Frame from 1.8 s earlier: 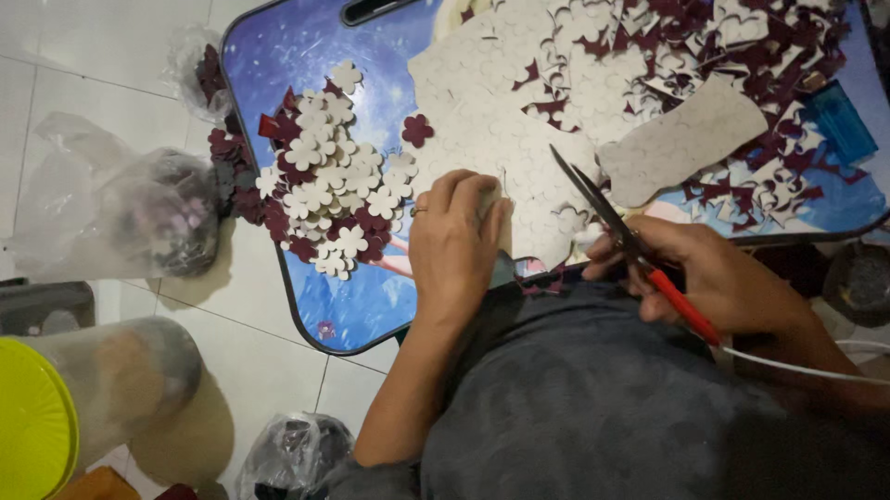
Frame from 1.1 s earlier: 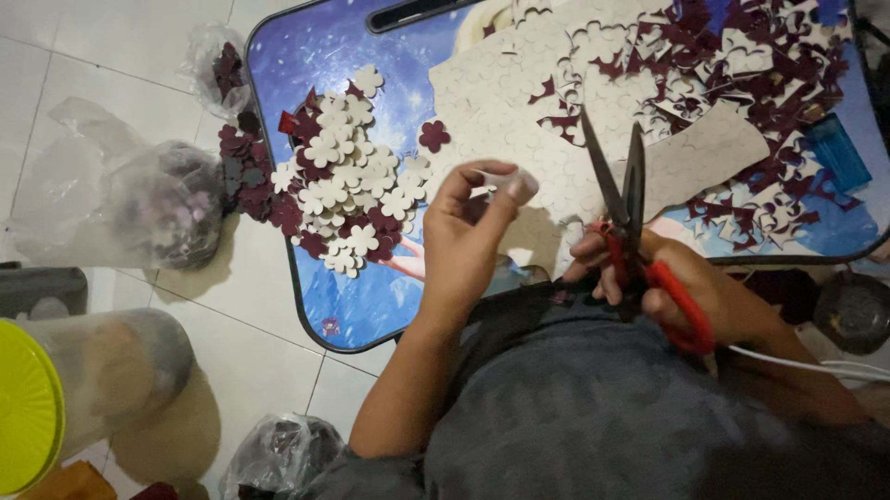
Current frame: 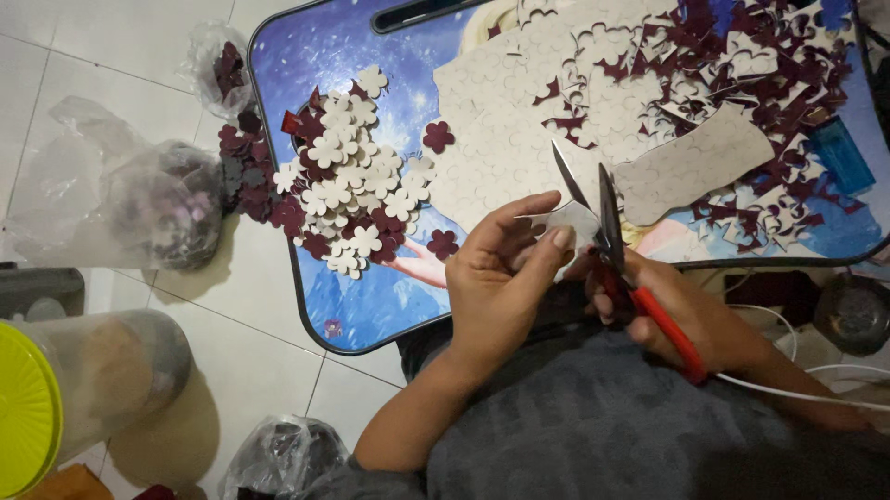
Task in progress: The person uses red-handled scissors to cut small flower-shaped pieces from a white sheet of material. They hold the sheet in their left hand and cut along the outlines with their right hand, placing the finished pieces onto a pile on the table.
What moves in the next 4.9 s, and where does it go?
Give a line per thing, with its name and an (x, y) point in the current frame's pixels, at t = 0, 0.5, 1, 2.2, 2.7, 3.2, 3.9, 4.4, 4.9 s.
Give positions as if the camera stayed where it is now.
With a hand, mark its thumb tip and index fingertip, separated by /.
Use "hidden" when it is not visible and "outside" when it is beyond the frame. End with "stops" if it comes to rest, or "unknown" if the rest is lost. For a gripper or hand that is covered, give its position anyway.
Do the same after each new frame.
red-handled scissors: (624, 272) (620, 273) (618, 278) (614, 290) (608, 289) (616, 282) stops
small white flower cutout piece: (569, 231) (567, 232) (556, 231) (551, 253) (546, 247) (578, 243) (576, 242) (583, 249) (573, 248)
left hand: (560, 237)/(553, 198) (560, 241)/(550, 202) (544, 243)/(527, 191) (538, 248)/(489, 164) (533, 245)/(497, 180) (580, 259)/(565, 225) (574, 253)/(563, 218) (583, 259)/(571, 219) (565, 251)/(558, 216)
right hand: (636, 328)/(578, 271) (636, 322)/(583, 283) (648, 333)/(604, 312) (645, 345)/(622, 329) (627, 342)/(604, 321) (643, 326)/(578, 298) (633, 321)/(571, 276) (642, 328)/(584, 280) (641, 329)/(606, 314)

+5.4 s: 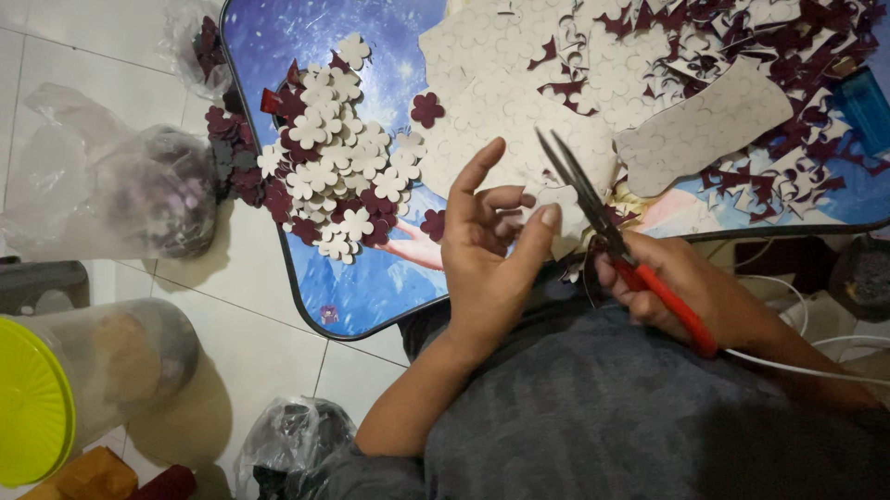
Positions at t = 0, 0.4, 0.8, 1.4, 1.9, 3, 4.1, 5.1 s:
left hand: (547, 215)/(497, 146) (555, 221)/(519, 159) (559, 222)/(524, 168) (560, 224)/(529, 171) (546, 222)/(510, 155) (555, 224)/(524, 170) (555, 225)/(535, 179) (556, 223)/(505, 152)
right hand: (632, 303)/(610, 286) (640, 308)/(586, 267) (634, 309)/(587, 268) (635, 308)/(584, 267) (650, 315)/(611, 290) (643, 312)/(586, 269) (639, 306)/(593, 275) (636, 319)/(586, 275)

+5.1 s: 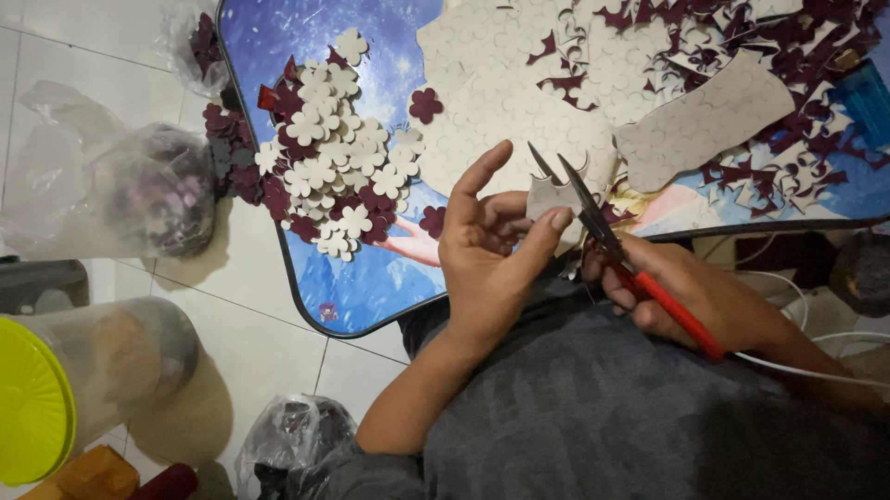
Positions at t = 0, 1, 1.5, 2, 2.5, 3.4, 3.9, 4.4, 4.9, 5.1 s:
small white flower cutout piece: (553, 203) (555, 208) (553, 209) (547, 207) (545, 208) (576, 215) (586, 217) (579, 213) (576, 223) (570, 222)
left hand: (556, 220)/(505, 149) (563, 224)/(521, 153) (557, 223)/(512, 151) (546, 217)/(496, 148) (538, 213)/(486, 144) (588, 230)/(566, 204) (601, 237)/(580, 211) (572, 218)/(561, 194) (576, 228)/(558, 193) (568, 226)/(550, 189)
right hand: (637, 316)/(587, 272) (639, 318)/(595, 275) (636, 316)/(607, 288) (646, 319)/(626, 298) (638, 318)/(633, 299) (656, 304)/(574, 255) (653, 298)/(586, 267) (641, 301)/(595, 270) (647, 307)/(583, 257) (642, 306)/(600, 282)

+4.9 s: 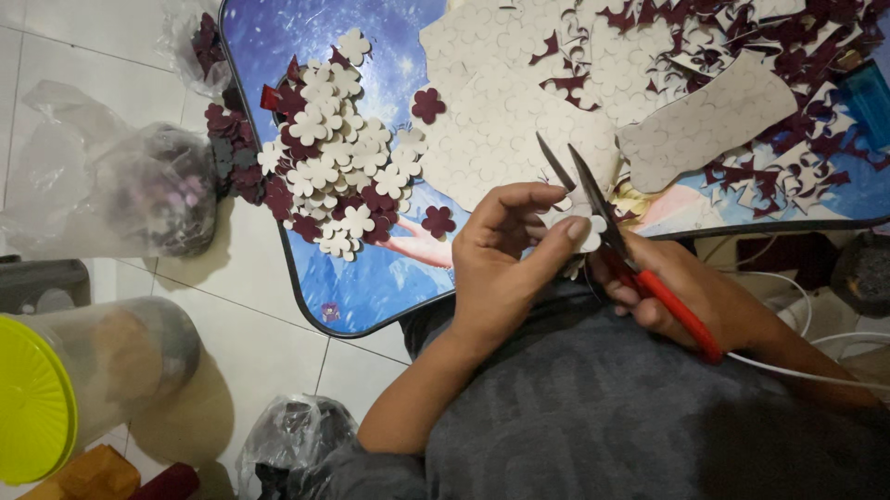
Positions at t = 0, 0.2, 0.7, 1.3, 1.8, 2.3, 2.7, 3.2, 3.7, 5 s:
small white flower cutout piece: (577, 224) (571, 222) (555, 221) (545, 212) (564, 221) (554, 218) (548, 217) (540, 213) (532, 214) (573, 209)
left hand: (577, 228)/(559, 193) (570, 226)/(551, 189) (550, 220)/(530, 179) (548, 218)/(505, 169) (577, 238)/(542, 180) (560, 232)/(523, 169) (543, 228)/(508, 166) (531, 222)/(494, 164) (526, 215)/(495, 165) (578, 221)/(568, 209)
right hand: (648, 307)/(584, 257) (643, 306)/(601, 282) (645, 312)/(621, 295) (636, 316)/(632, 297) (646, 315)/(591, 264) (648, 317)/(621, 293) (647, 319)/(622, 300) (646, 323)/(632, 302) (635, 331)/(631, 302) (635, 303)/(597, 280)

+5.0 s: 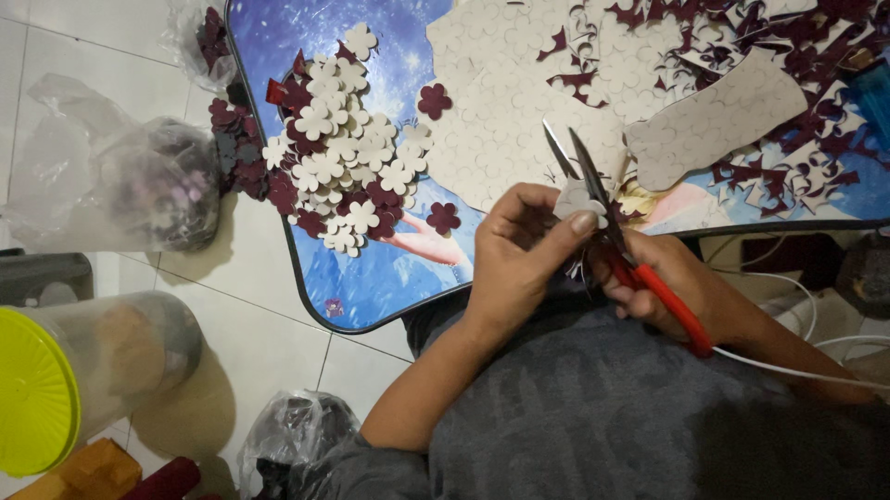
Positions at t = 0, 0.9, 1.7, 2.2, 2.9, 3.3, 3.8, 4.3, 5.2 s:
small white flower cutout piece: (578, 207) (580, 219) (576, 221) (576, 220) (558, 221) (546, 217) (547, 202) (557, 218) (538, 215)
left hand: (584, 219)/(574, 207) (584, 228)/(566, 198) (579, 226)/(563, 199) (576, 228)/(560, 195) (551, 227)/(531, 185) (533, 216)/(507, 168) (556, 212)/(518, 154) (567, 231)/(526, 157) (536, 220)/(498, 153)
right hand: (640, 302)/(601, 279) (651, 303)/(582, 248) (652, 308)/(586, 268) (649, 307)/(598, 280) (650, 311)/(620, 294) (651, 315)/(631, 301) (638, 307)/(620, 288) (646, 317)/(606, 283) (642, 318)/(634, 301)

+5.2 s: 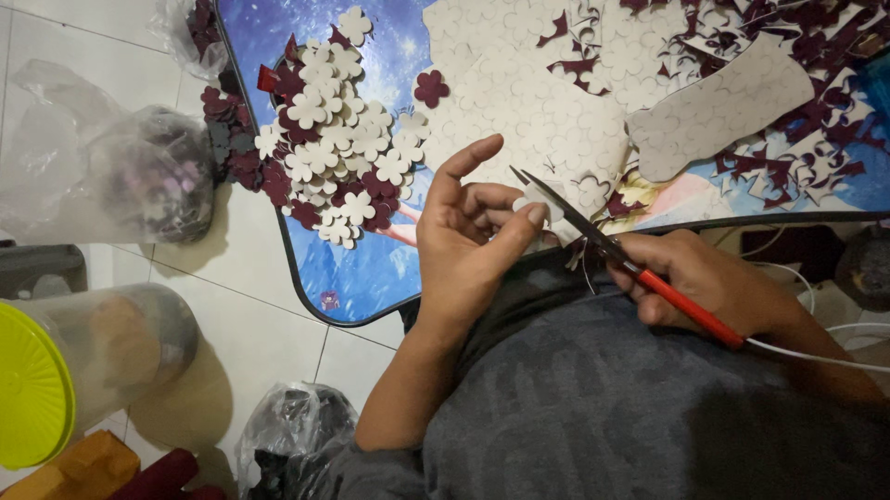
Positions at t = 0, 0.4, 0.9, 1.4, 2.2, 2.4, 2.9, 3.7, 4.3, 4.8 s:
small white flower cutout piece: (537, 207) (528, 205) (562, 212) (581, 201) (587, 216) (582, 215) (570, 217) stops
left hand: (535, 212)/(496, 142) (524, 206)/(482, 141) (556, 216)/(524, 158) (585, 218)/(571, 193) (587, 225)/(570, 195) (581, 226)/(566, 193) (561, 221)/(559, 192) (557, 211)/(527, 156) (561, 215)/(529, 161) (560, 213)/(530, 164)
right hand: (641, 310)/(633, 293) (638, 318)/(632, 297) (644, 306)/(594, 263) (654, 291)/(577, 248) (668, 301)/(581, 236) (667, 299)/(581, 249) (655, 298)/(610, 281) (638, 301)/(596, 270) (646, 308)/(590, 255) (642, 307)/(598, 268)

